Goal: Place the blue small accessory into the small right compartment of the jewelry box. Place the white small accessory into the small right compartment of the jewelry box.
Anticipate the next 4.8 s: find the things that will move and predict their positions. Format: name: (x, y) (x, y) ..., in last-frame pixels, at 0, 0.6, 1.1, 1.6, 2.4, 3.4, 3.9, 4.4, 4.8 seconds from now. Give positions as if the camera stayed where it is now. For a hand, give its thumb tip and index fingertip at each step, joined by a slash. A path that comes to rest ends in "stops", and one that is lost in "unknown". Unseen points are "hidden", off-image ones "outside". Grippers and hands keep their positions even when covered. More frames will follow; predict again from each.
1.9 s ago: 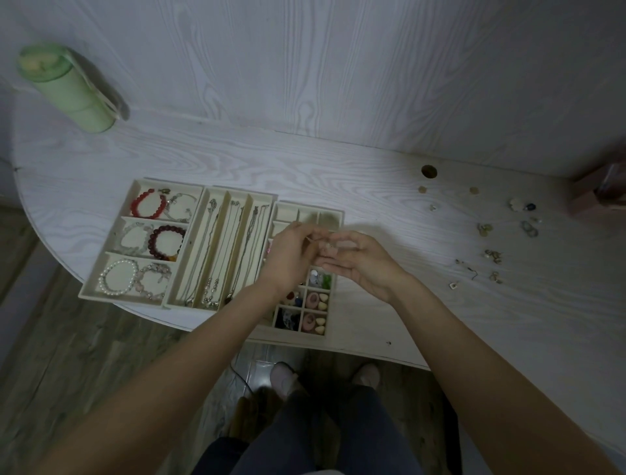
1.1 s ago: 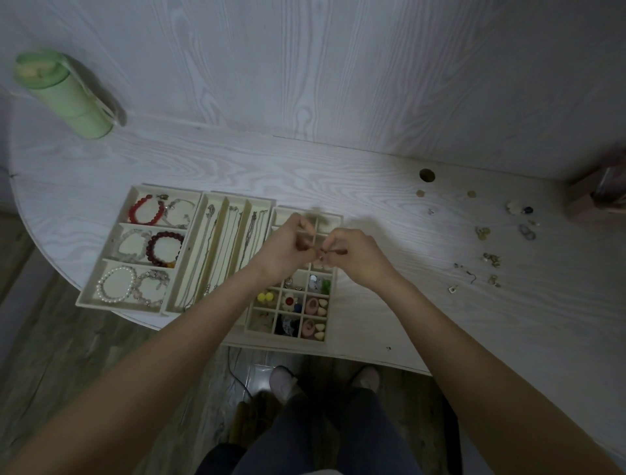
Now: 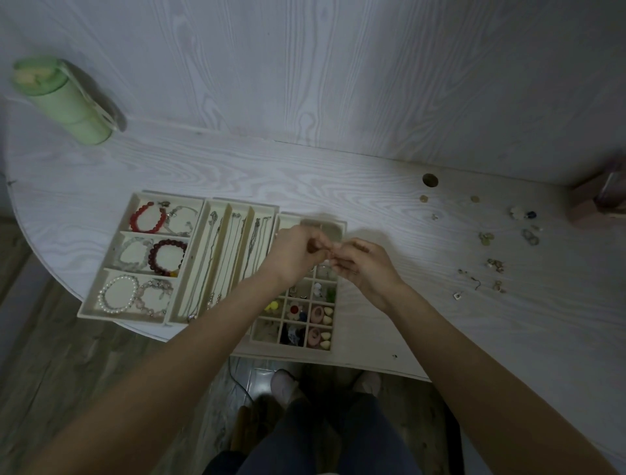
small pale earring: (326, 249) (325, 267) stops
small pale earring: (333, 254) (336, 268) (332, 270) stops
thin dangling earring: (464, 272) (464, 272) (464, 272) (464, 272) (464, 272) (464, 272) (412, 271) (345, 269) (259, 314)
thin dangling earring: (475, 282) (475, 282) (475, 282) (475, 282) (475, 282) (475, 282) (426, 277) (359, 271) (284, 309)
left hand: (326, 251)/(332, 246) (320, 270)/(319, 267) (318, 265)/(322, 262) (307, 277)/(323, 259) (304, 280)/(313, 266) (462, 275)/(457, 260) (453, 265)/(444, 264) (337, 271)/(345, 265) (248, 316)/(257, 313)
right hand: (334, 249)/(335, 252) (337, 265)/(334, 267) (339, 262)/(334, 262) (351, 263)/(338, 259) (337, 266)/(339, 259) (482, 283)/(480, 269) (473, 272)/(467, 273) (363, 267)/(362, 271) (287, 306)/(285, 312)

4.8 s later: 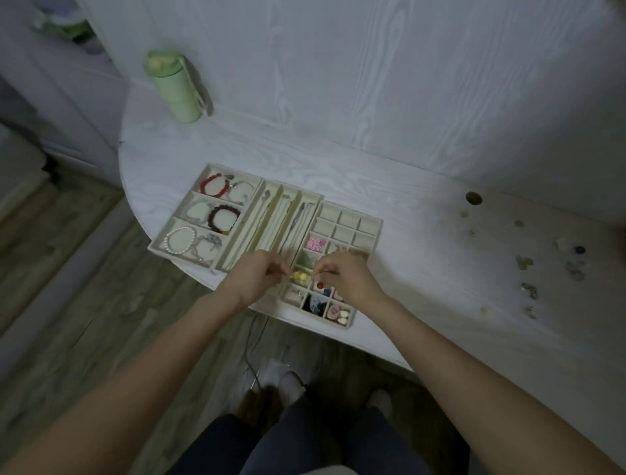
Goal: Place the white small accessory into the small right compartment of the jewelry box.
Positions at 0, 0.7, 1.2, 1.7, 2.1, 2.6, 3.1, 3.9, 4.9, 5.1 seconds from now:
thin dangling earring: (291, 275) hidden hidden (288, 296) stops
thin dangling earring: (313, 275) hidden hidden (295, 298) stops
left hand: (281, 274)/(289, 275) (283, 286)/(289, 286) (283, 282)/(290, 275) (266, 292)/(287, 281) (273, 290)/(293, 277) (274, 292)/(297, 278) (275, 292)/(293, 279) (294, 281)/(309, 262) (538, 287)/(533, 274) (545, 284)/(540, 285)
right hand: (316, 275)/(313, 279) (321, 295)/(308, 298) (303, 288)/(306, 291) (300, 279)/(303, 289) (306, 285)/(297, 291) (314, 291)/(305, 285) (311, 291)/(304, 285) (335, 279)/(322, 272) (543, 297)/(542, 282) (545, 289)/(547, 294)

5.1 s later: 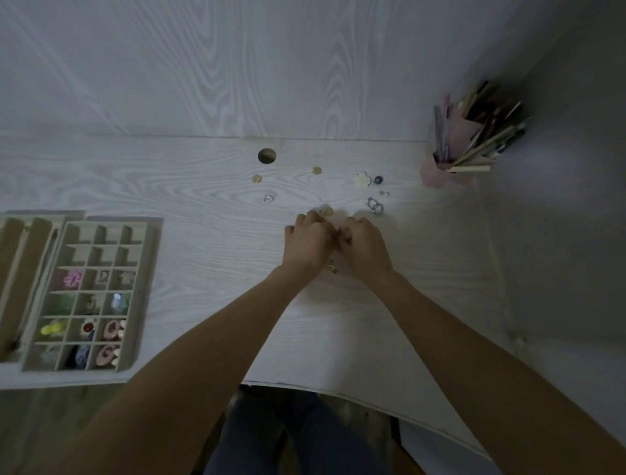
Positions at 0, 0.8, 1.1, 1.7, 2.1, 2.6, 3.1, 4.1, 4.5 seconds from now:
white and gold earring: hidden hidden (312, 221) (256, 211) (114, 210) (15, 224) (60, 246) hidden hidden
white and gold earring: hidden hidden hidden (288, 222) (150, 210) (79, 222) (78, 239) (83, 253) (78, 249)
left hand: (334, 235)/(337, 235) (334, 227)/(335, 228) (328, 220)/(329, 220) (252, 207)/(259, 205) (115, 206)/(122, 193) (14, 227)/(24, 215) (52, 246)/(63, 240) (51, 253)/(58, 244) (58, 252)/(63, 243)
right hand: (340, 239)/(342, 244) (344, 231)/(338, 235) (343, 234)/(341, 232) (286, 226)/(282, 223) (147, 217)/(138, 208) (78, 223)/(66, 216) (77, 240)/(69, 234) (83, 253)/(71, 247) (77, 249)/(67, 246)

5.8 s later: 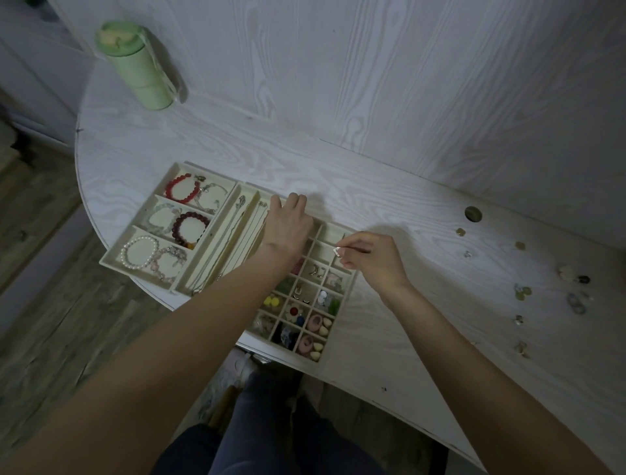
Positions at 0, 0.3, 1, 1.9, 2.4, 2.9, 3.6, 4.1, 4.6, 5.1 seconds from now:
white and gold earring: (337, 251) (338, 253) (334, 252) (323, 245) (306, 240) stops
left hand: (291, 230)/(297, 221) (285, 232)/(290, 218) (291, 234)/(291, 221) (282, 235)/(290, 225) (250, 237)/(283, 224) (264, 236)/(285, 225) (265, 234)/(285, 222) (266, 234)/(285, 224) (270, 237)/(286, 230) (272, 238)/(288, 229)
right hand: (337, 251)/(336, 245) (338, 251)/(336, 247) (333, 252)/(332, 247) (322, 244)/(322, 242) (313, 239)/(304, 241) (312, 237)/(306, 241) (308, 240)/(301, 239) (312, 240)/(303, 246) (315, 232)/(301, 213) (313, 237)/(308, 234)

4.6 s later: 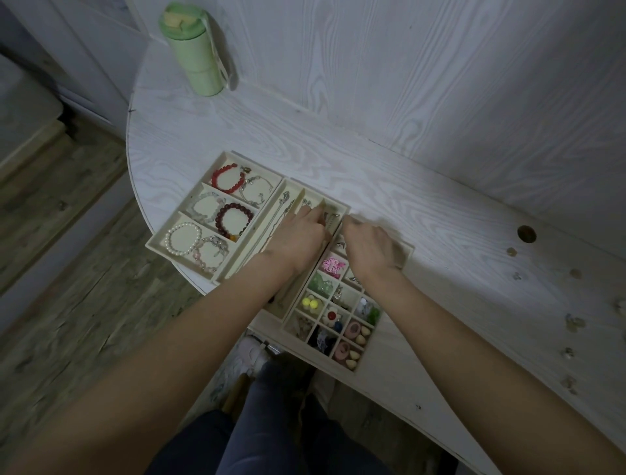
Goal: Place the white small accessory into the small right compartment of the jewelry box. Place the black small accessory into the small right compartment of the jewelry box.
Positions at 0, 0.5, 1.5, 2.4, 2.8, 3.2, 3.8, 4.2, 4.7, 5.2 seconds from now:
black earring with gold back: (512, 252) (512, 252) (512, 252) (512, 252) (510, 261) (509, 271) (507, 287) (473, 285) (385, 270) (364, 252)
black earring with gold back: (575, 273) (575, 273) (575, 273) (575, 273) hidden hidden hidden (478, 302) (409, 277) (393, 261)
left hand: (315, 237)/(331, 231) (317, 239)/(333, 231) (315, 236)/(335, 228) (461, 238)/(470, 227) (507, 280)/(526, 247) (515, 271)/(526, 247) (520, 285)/(514, 282) (476, 282)/(488, 284) (384, 273)/(399, 270) (358, 248)/(365, 251)
right hand: (362, 237)/(349, 216) (358, 243)/(353, 239) (355, 247)/(355, 248) (512, 282)/(500, 285) (555, 289)/(584, 271) (552, 283)/(569, 269) (543, 312)/(538, 300) (485, 307)/(483, 302) (411, 279)/(417, 278) (396, 260)/(399, 256)

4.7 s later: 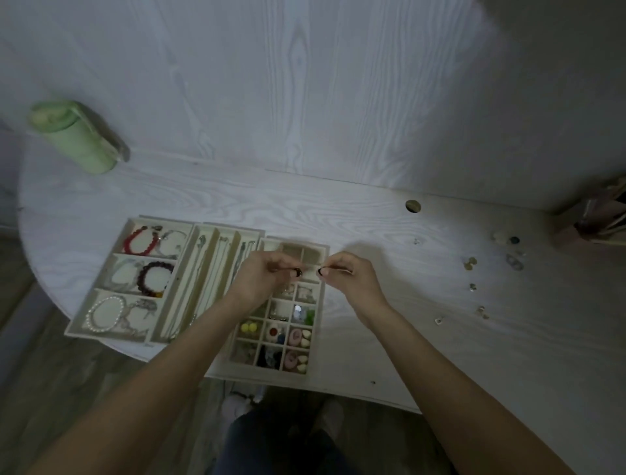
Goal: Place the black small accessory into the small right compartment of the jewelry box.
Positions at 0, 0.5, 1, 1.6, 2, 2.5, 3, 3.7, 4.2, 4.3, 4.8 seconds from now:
black earring with gold back: (297, 272) (281, 264) (285, 270) (285, 269) stops
black earring with gold back: (321, 271) (305, 263) (322, 258) (324, 263) (317, 265) (295, 265) (291, 268) stops
left hand: (296, 275)/(305, 268) (274, 263)/(279, 263) (285, 262)/(284, 259) (282, 260)/(280, 257) (282, 260)/(281, 257) (280, 259)/(281, 250) (274, 269)/(274, 259) (271, 272)/(283, 260) (268, 273)/(284, 260) stops
right hand: (321, 272)/(322, 269) (305, 261)/(303, 256) (323, 256)/(321, 253) (324, 264)/(324, 259) (321, 266)/(318, 262) (297, 261)/(292, 262) (299, 263)/(293, 262) (300, 270)/(295, 267) (296, 267)/(298, 262) stops

